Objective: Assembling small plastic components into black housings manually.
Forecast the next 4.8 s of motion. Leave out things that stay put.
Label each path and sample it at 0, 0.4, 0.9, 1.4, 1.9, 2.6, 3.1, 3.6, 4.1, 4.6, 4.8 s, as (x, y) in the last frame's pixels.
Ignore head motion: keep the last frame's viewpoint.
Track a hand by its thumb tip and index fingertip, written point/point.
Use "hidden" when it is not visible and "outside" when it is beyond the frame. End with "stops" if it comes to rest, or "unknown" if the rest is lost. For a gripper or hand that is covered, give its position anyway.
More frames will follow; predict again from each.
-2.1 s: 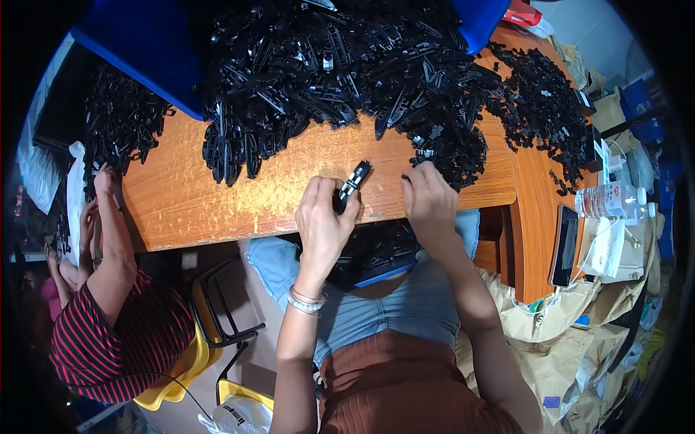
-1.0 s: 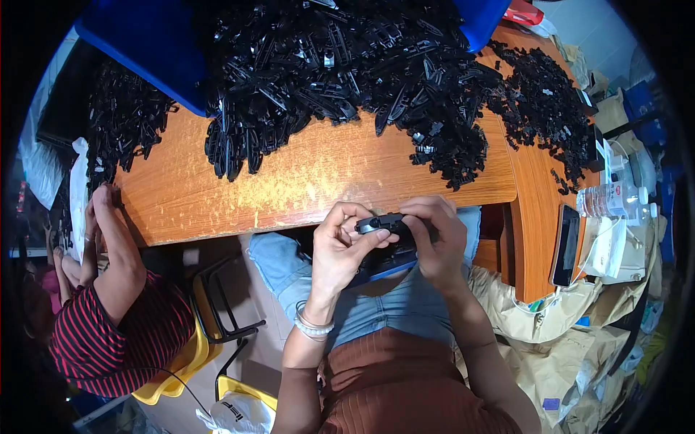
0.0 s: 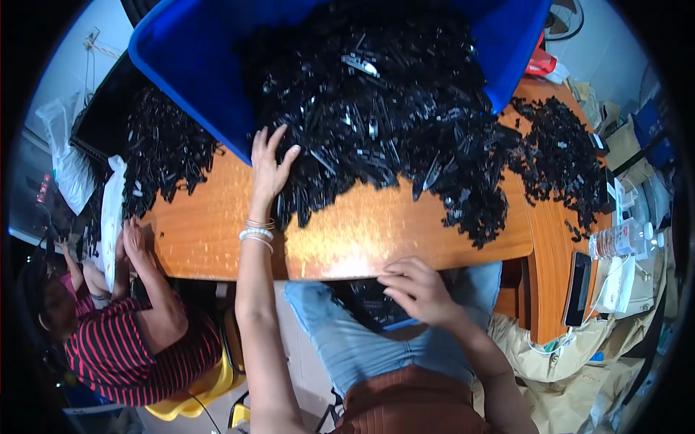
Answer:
heap of black plastic housings: (353, 136) (353, 148) (372, 163) stops
black plastic housing: hidden hidden hidden (285, 194) (253, 199) (428, 285) (426, 290) (424, 302) hidden hidden hidden
small black plastic insert: hidden hidden hidden hidden hidden (450, 279) (439, 287) hidden hidden hidden hidden
black plastic housing: hidden hidden hidden hidden (426, 239) (426, 239) (426, 239) (426, 239) (421, 236) (435, 269) (436, 278)
small black plastic insert: hidden hidden hidden hidden hidden hidden hidden hidden hidden (475, 257) (459, 272)
left hand: (294, 147)/(281, 127) (339, 152)/(324, 138) (295, 177)/(285, 165) (283, 196)/(277, 195) (251, 201)/(251, 200) (428, 294)/(427, 276) (427, 300)/(428, 284) (417, 299)/(422, 291) (430, 238)/(411, 250) (435, 278)/(432, 262) (435, 287)/(434, 269)
right hand: (389, 291)/(385, 279) (325, 272)/(313, 258) (342, 274)/(335, 262) (346, 273)/(338, 263) (483, 252)/(488, 249) (461, 285)/(456, 274) (450, 291)/(451, 283) (437, 307)/(432, 295) (483, 239)/(487, 236) (482, 262)/(475, 257) (472, 275)/(467, 265)

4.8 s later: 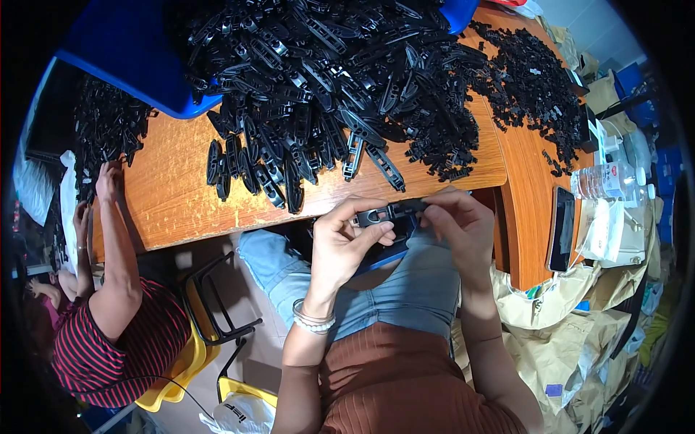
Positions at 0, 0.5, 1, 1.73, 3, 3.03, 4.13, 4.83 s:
black plastic housing: (384, 214) (380, 228) (377, 229) hidden hidden hidden hidden hidden
small black plastic insert: (414, 205) (392, 221) hidden hidden hidden hidden hidden hidden
black plastic housing: (386, 168) (386, 168) (386, 168) (386, 170) (378, 219) (379, 221) hidden hidden
black plastic housing: hidden hidden hidden hidden (370, 143) (370, 143) (379, 163) (384, 214)
small black plastic insert: hidden hidden hidden hidden hidden hidden (435, 150) (403, 209)
left hand: (386, 226)/(383, 203) (393, 239)/(389, 209) (379, 237)/(382, 224) (382, 187)/(394, 169) (378, 225)/(379, 212) (377, 227)/(380, 214) (380, 174)/(380, 155) (387, 222)/(391, 208)
right hand: (431, 209)/(424, 196) (409, 220)/(405, 212) (395, 239)/(395, 219) (436, 160)/(436, 154) (400, 222)/(394, 208) (401, 223)/(394, 209) (442, 158)/(439, 144) (402, 225)/(401, 202)

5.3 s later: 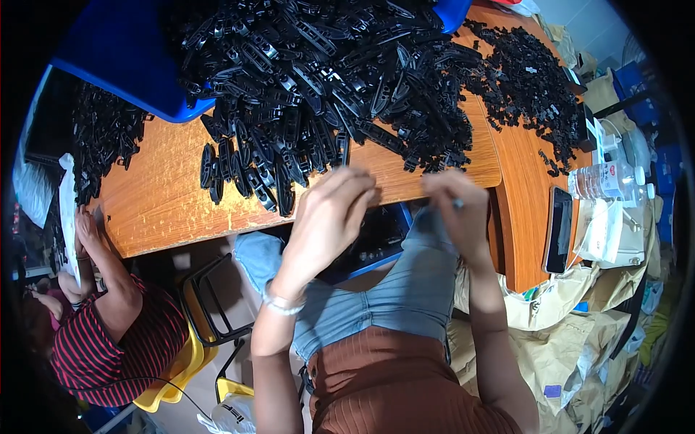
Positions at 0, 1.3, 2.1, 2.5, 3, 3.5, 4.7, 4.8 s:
black plastic housing: (382, 137) (360, 163) (363, 193) (366, 208) (367, 227) hidden hidden hidden
small black plastic insert: hidden hidden (430, 129) (381, 201) hidden hidden hidden hidden
black plastic housing: (341, 152) (341, 152) (341, 152) (341, 152) (341, 152) (342, 152) (367, 209) (368, 209)
left hand: (370, 196)/(374, 184) (374, 188)/(356, 160) (366, 202)/(360, 182) (373, 218)/(369, 197) (370, 232)/(373, 221) (353, 174)/(350, 151) (379, 219)/(367, 191) (378, 219)/(366, 196)
right hand: (429, 195)/(423, 188) (429, 125)/(419, 118) (433, 133)/(424, 120) (391, 194)/(390, 192) (385, 234)/(381, 217) (394, 156)/(395, 149) (395, 206)/(392, 195) (400, 203)/(398, 195)

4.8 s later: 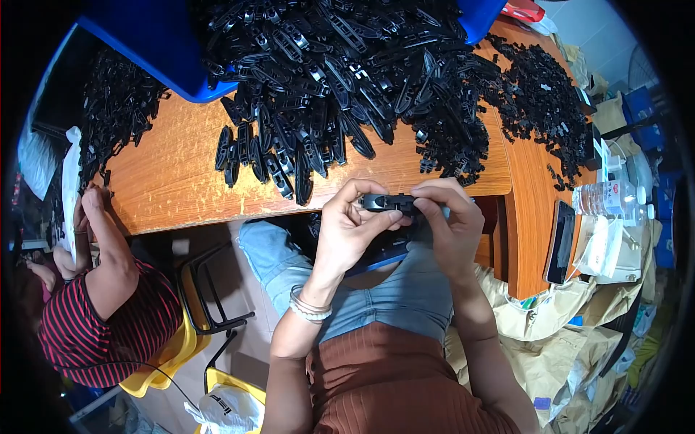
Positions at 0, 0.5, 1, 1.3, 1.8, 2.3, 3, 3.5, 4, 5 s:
black plastic housing: (388, 203) (391, 207) (385, 209) (373, 236) hidden hidden hidden hidden hidden hidden
black plastic housing: (358, 137) (358, 137) (358, 137) (358, 137) (376, 148) (375, 166) (370, 199) (383, 213) hidden hidden
small black plastic insert: hidden hidden hidden hidden hidden hidden (387, 194) (401, 208) hidden hidden
left hand: (394, 214)/(385, 191) (396, 216)/(388, 198) (387, 216)/(385, 198) (365, 190)/(364, 181) (362, 153)/(363, 139) (373, 171)/(376, 158) (385, 210)/(383, 186) (385, 221)/(388, 208) (394, 129)/(395, 123) (355, 170)/(352, 157)
right hand: (417, 201)/(416, 192) (418, 204)/(418, 197) (402, 220)/(398, 200) (397, 230)/(390, 219) (438, 122)/(444, 121) (438, 130)/(440, 122) (408, 199)/(396, 187) (403, 220)/(399, 201) (436, 141)/(431, 134) (414, 119)/(415, 114)

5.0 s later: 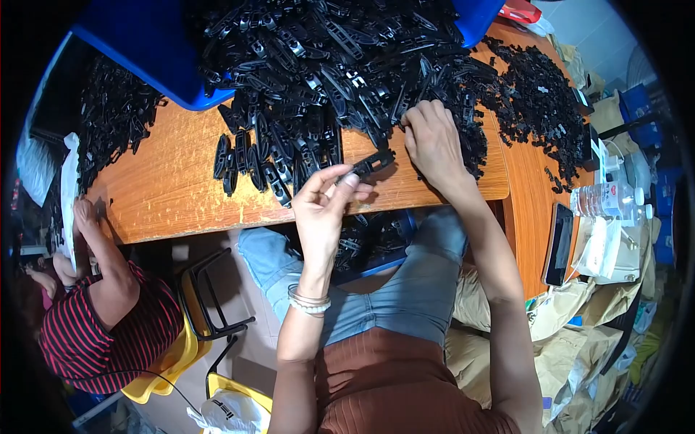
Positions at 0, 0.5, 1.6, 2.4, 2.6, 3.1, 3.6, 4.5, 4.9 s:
black plastic housing: (367, 167) (365, 178) (368, 194) hidden hidden hidden hidden hidden hidden
small black plastic insert: hidden (402, 132) (384, 189) hidden hidden hidden hidden hidden hidden
black plastic housing: hidden hidden hidden hidden hidden (357, 170) (371, 200) (373, 212) (370, 223)
small black plastic insert: hidden hidden hidden hidden hidden (397, 158) (404, 172) (390, 208) hidden
left hand: (352, 179)/(349, 165) (362, 189)/(354, 173) (367, 198)/(359, 187) (325, 133)/(321, 123) (303, 130)/(301, 127) (322, 169)/(331, 167) (353, 205)/(359, 170) (376, 222)/(372, 202) (375, 228)/(370, 216)
right hand: (410, 125)/(411, 120) (409, 134)/(402, 129) (383, 189)/(384, 182) (444, 138)/(440, 131) (430, 127)/(425, 121) (411, 163)/(402, 151) (406, 191)/(405, 181) (405, 214)/(402, 203) (395, 234)/(392, 216)

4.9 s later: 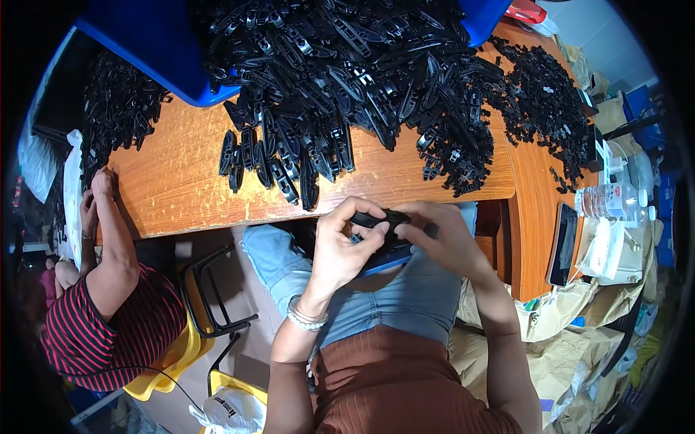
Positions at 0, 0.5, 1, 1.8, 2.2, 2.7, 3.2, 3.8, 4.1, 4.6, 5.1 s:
black plastic housing: hidden hidden hidden (387, 195) (382, 197) (370, 239) hidden hidden hidden hidden hidden
black plastic housing: hidden hidden hidden hidden hidden hidden hidden (413, 154) (399, 177) (396, 188) (393, 200)
small black plastic insert: hidden hidden hidden hidden hidden hidden hidden (438, 153) (417, 176) (410, 185) hidden
left hand: (384, 225)/(379, 213) (320, 179)/(319, 186) (286, 121)/(290, 103) (388, 203)/(387, 178) (391, 206)/(390, 191) (359, 216)/(363, 213) (433, 142)/(422, 141) (411, 161)/(402, 151) (404, 187)/(395, 162) (403, 193)/(395, 176) (398, 205)/(395, 193)
right hand: (403, 231)/(400, 214) (427, 201)/(418, 193) (447, 148)/(452, 146) (417, 193)/(415, 182) (412, 205)/(406, 193) (399, 238)/(389, 222) (448, 135)/(447, 124) (450, 154)/(444, 143) (428, 178)/(422, 170) (426, 184)/(423, 177) (411, 208)/(411, 193)

